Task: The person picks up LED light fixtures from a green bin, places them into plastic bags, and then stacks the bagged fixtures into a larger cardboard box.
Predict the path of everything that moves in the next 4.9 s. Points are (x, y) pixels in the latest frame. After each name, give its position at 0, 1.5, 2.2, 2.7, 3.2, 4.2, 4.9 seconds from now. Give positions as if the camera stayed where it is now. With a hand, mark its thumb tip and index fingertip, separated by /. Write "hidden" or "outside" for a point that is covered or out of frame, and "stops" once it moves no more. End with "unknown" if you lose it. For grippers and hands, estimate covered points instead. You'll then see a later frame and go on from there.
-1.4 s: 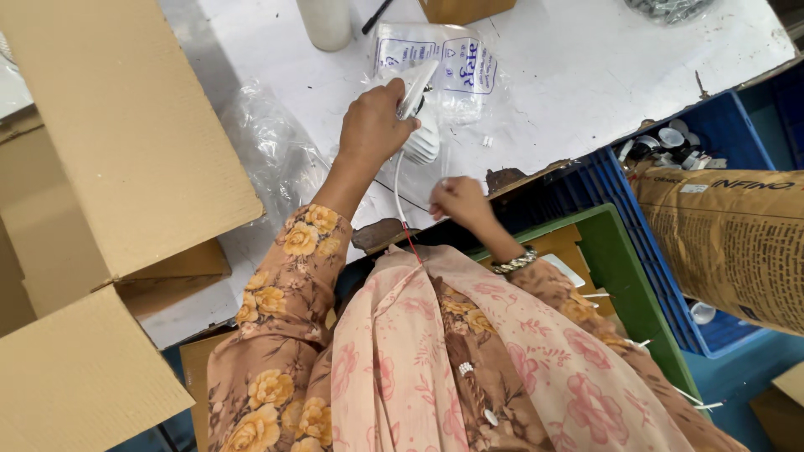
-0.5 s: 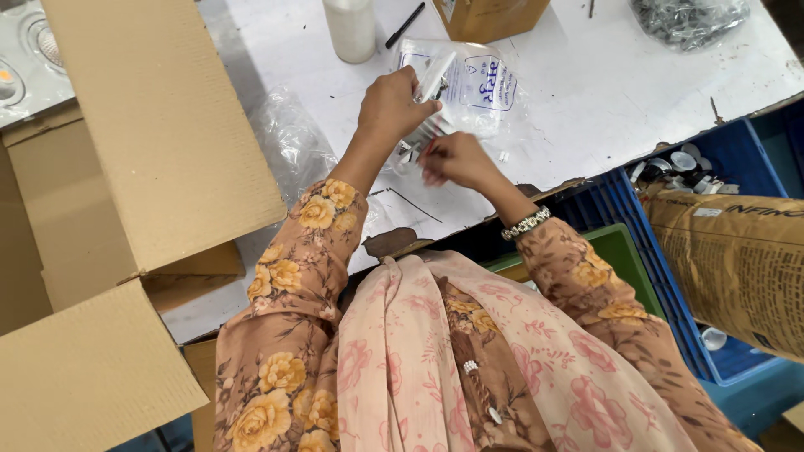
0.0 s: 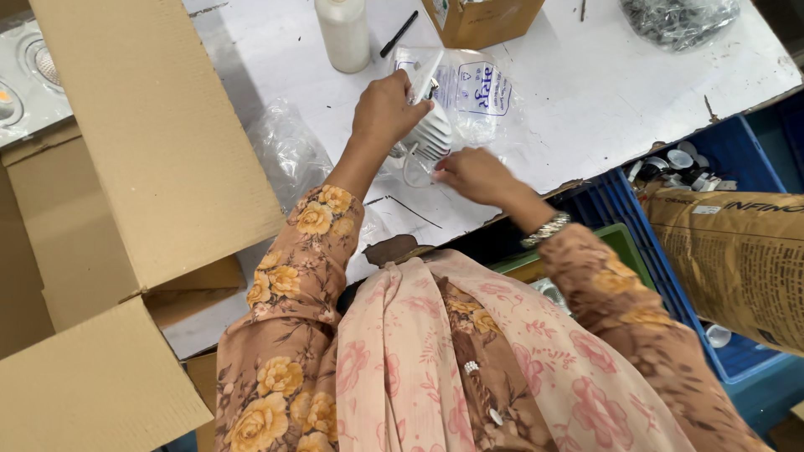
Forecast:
white twin LED fixture in a clear bag: (427, 110) (477, 82) (472, 38) outside outside (52, 102) (89, 115)
left hand: (429, 106)/(405, 94) (449, 18)/(450, 36) (432, 28)/(430, 32) (100, 304)/(17, 253) (96, 299)/(67, 280) (55, 316)/(49, 302) (102, 294)/(81, 273)
right hand: (433, 179)/(441, 174) (548, 148)/(567, 125) (485, 111)/(493, 100) outside outside (33, 80)/(28, 68) outside

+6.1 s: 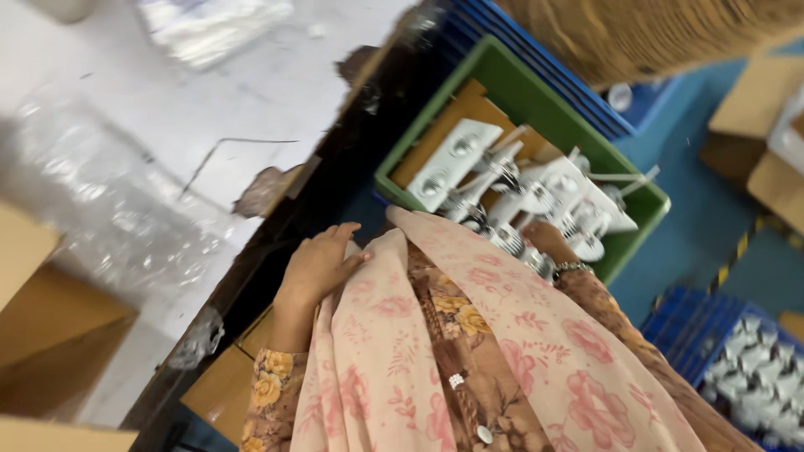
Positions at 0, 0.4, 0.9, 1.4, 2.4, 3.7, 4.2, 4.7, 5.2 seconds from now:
clear plastic bag: (107, 201) (107, 201) (165, 202) (184, 234) (288, 220) (371, 173) (368, 170) (320, 183) (328, 149)
clear plastic bag: hidden hidden (189, 195) (195, 209) (210, 217) (138, 193) stops
left hand: (365, 259)/(355, 229) (194, 224)/(157, 213) (203, 246)/(162, 235) (233, 244)/(233, 244) (228, 254)/(177, 235) (311, 190)/(315, 176) (316, 176)/(321, 171) (226, 152)/(218, 169) (330, 184)/(307, 161)
right hand: (517, 230)/(518, 231) (491, 240)/(491, 243) (479, 186)/(478, 188) (288, 235)/(285, 236) (363, 172)/(365, 173) (458, 145)/(454, 146) (409, 172)/(404, 170) (417, 179)/(413, 183) (381, 194)/(385, 195)

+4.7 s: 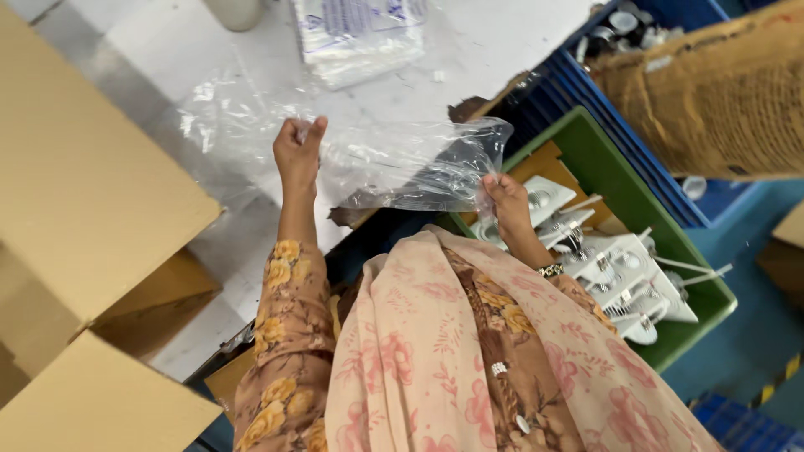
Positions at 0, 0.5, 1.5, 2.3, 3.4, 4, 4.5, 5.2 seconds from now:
white twin LED fixture with black rings: (530, 205) (530, 205) (530, 205) (565, 213) (578, 241) (401, 224) (334, 247) (414, 219)
clear plastic bag: (408, 163) (419, 133) (414, 127) (444, 157) (349, 135) (330, 87) (182, 114) (390, 88)
left hand: (325, 118)/(312, 133) (415, 166)/(397, 140) (394, 144)/(398, 135) (437, 207)/(435, 196) (428, 154)/(423, 143) (398, 72)/(396, 85) (335, 163)/(326, 158) (410, 224)/(421, 217)
right hand: (489, 177)/(483, 180) (446, 185)/(449, 187) (530, 238)/(525, 243) (549, 222)/(557, 228) (593, 243)/(591, 234) (427, 226)/(435, 221) (347, 232)/(358, 224) (451, 213)/(444, 200)

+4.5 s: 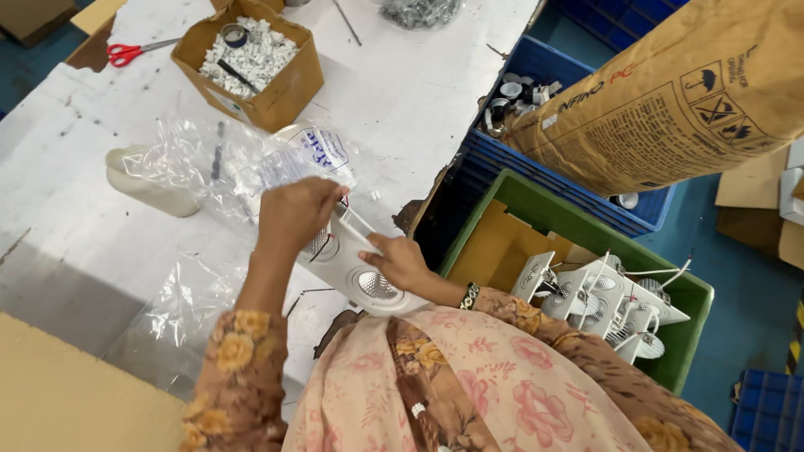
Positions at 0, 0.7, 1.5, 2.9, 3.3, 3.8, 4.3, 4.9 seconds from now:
white twin LED fixture with black rings: (352, 261) (415, 217) (426, 216) (402, 239) (388, 252) (375, 244) (393, 226) (399, 237)
clear plastic bag: (226, 169) (371, 121) (355, 127) (380, 189) (369, 202) (359, 198) (384, 199) (397, 230)
left hand: (341, 188)/(334, 188) (411, 226)/(418, 218) (365, 227)/(344, 216) (369, 302)/(364, 285) (379, 210)/(374, 202) (420, 235)/(416, 232) (348, 262)/(344, 258) (363, 309)/(368, 313)
right hand: (363, 255)/(371, 249) (446, 219)/(438, 211) (459, 213)/(443, 213) (421, 221)/(414, 223) (397, 236)/(389, 229) (411, 238)/(401, 233) (429, 225)/(426, 222) (444, 221)/(444, 233)

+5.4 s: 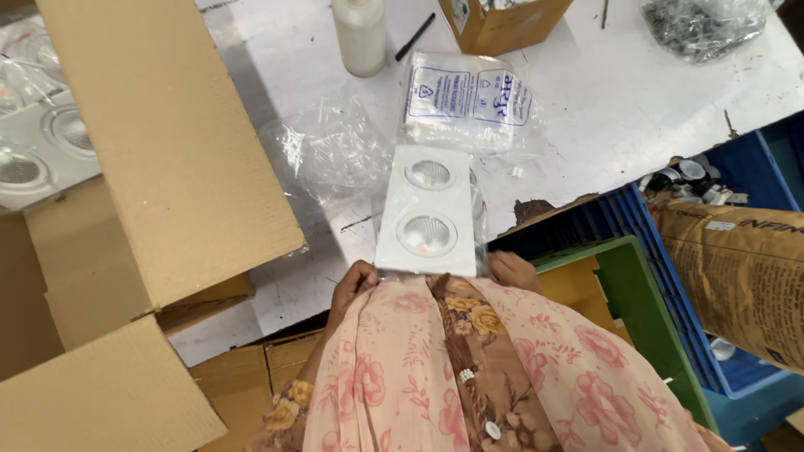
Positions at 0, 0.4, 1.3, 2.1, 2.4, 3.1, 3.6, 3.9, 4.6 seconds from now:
white twin LED fixture with black rings: (428, 210) (419, 178) (422, 175) (422, 184) (420, 187) (426, 201) (429, 214) (395, 186) (353, 158)
clear plastic bag: (431, 210) (419, 186) (424, 185) (425, 196) (424, 200) (431, 210) (431, 219) (400, 192) (356, 135)
left hand: (372, 272)/(372, 278) (358, 164)/(365, 172) (401, 210)/(389, 184) (384, 217)/(371, 210) (370, 224)/(370, 220) (425, 276)/(446, 223) (442, 213)/(416, 186) (392, 170)/(367, 162) (13, 143)/(100, 103)
right hand: (484, 262)/(486, 261) (484, 177)/(475, 192) (470, 171)/(475, 159) (491, 213)/(489, 176) (508, 191)/(528, 143) (449, 164)/(449, 162) (454, 177)/(452, 169) (460, 175)/(445, 152) (378, 158)/(375, 154)

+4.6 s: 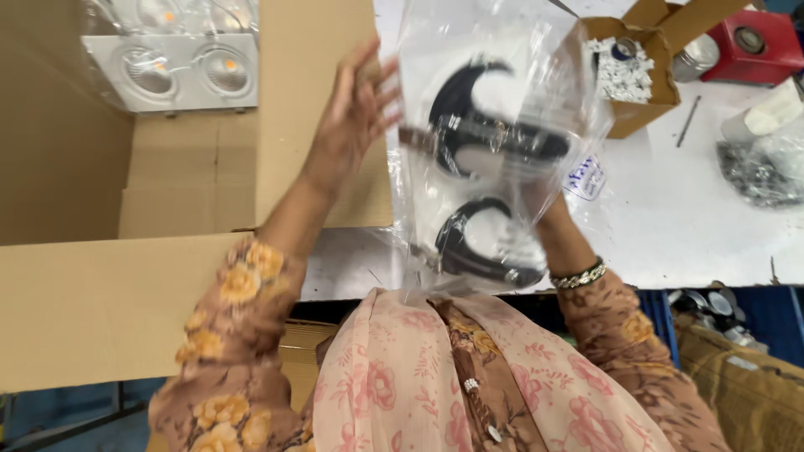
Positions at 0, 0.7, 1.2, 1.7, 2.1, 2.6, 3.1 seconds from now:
white twin LED fixture with black rings: (484, 176) (161, 79) (168, 143) (192, 160) (190, 166) (203, 158) (182, 162)
clear plastic bag: (492, 157) (165, 83) (161, 138) (192, 160) (190, 166) (203, 158) (182, 162)
left hand: (357, 89)/(384, 80) (131, 101)/(139, 100) (164, 156)/(175, 155) (158, 139)/(148, 134) (185, 145)/(191, 140) (193, 136)/(198, 134) (205, 157)/(200, 122)
right hand: (508, 179)/(503, 175) (432, 54)/(419, 38) (491, 152)/(477, 149) (498, 191)/(487, 190) (494, 203)/(486, 203) (501, 210)/(494, 211) (518, 221)/(508, 221)

